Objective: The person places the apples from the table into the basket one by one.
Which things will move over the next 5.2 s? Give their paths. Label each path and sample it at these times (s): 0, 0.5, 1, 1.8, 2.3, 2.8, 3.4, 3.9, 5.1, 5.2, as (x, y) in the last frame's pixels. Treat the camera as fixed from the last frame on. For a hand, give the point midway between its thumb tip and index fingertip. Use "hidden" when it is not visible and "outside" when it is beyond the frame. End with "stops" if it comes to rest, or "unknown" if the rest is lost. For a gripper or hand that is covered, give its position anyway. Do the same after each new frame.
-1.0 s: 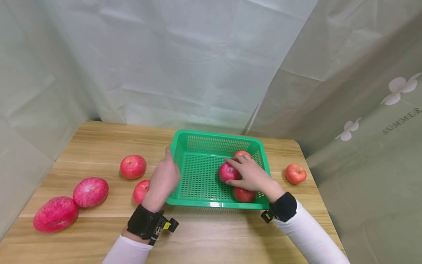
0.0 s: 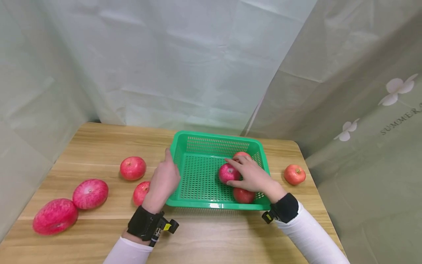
right hand: (220, 172) (225, 169) (242, 162) (274, 161) (287, 163) (287, 167) (284, 165) stops

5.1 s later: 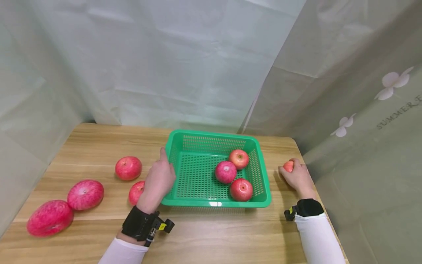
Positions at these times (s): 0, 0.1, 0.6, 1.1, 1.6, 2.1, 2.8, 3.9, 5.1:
small orange-red apple: (291, 168) (291, 168) (291, 168) (292, 165) (288, 158) (279, 147) (246, 143) (221, 151) (219, 154)
right hand: (280, 165) (280, 165) (280, 165) (281, 160) (280, 154) (271, 144) (234, 144) (208, 153) (206, 155)

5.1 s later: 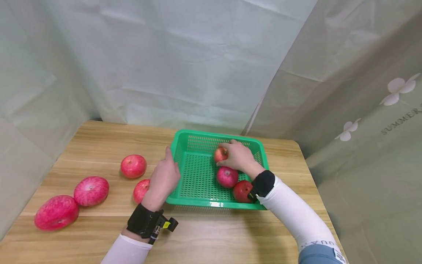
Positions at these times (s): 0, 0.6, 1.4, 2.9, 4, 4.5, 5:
left hand: (164, 155) (164, 154) (164, 154) (164, 154) (166, 153) (147, 183) (147, 191)
right hand: (210, 155) (210, 157) (212, 155) (253, 159) (252, 164) stops

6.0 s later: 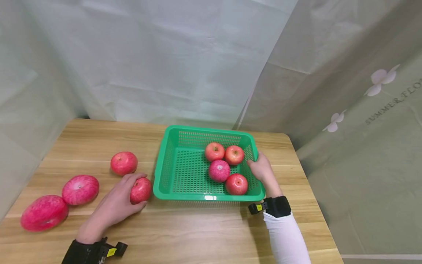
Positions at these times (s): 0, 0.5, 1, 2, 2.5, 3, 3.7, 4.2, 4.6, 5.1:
red apple: (140, 190) (139, 190) (136, 182) (190, 178) (205, 178) (208, 179) (207, 182) stops
left hand: (138, 190) (136, 189) (136, 182) (190, 181) (205, 180) (208, 180) (207, 182) (203, 179) (203, 176) (202, 175)

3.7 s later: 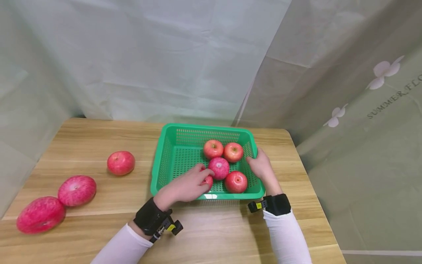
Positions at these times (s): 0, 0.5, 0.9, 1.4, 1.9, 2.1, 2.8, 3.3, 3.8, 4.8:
left hand: (205, 181) (201, 178) (201, 174) (200, 174) (201, 174) (201, 173) (201, 171) (198, 168) (191, 168) (128, 153)

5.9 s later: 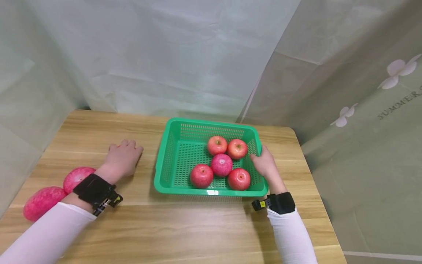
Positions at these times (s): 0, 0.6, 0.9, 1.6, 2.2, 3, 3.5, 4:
red apple: hidden (129, 157) (129, 156) (132, 156) (135, 146) (150, 125) (172, 130) (182, 138)
left hand: (127, 158) (127, 157) (126, 156) (129, 154) (131, 146) (148, 125) (169, 131) (180, 139)

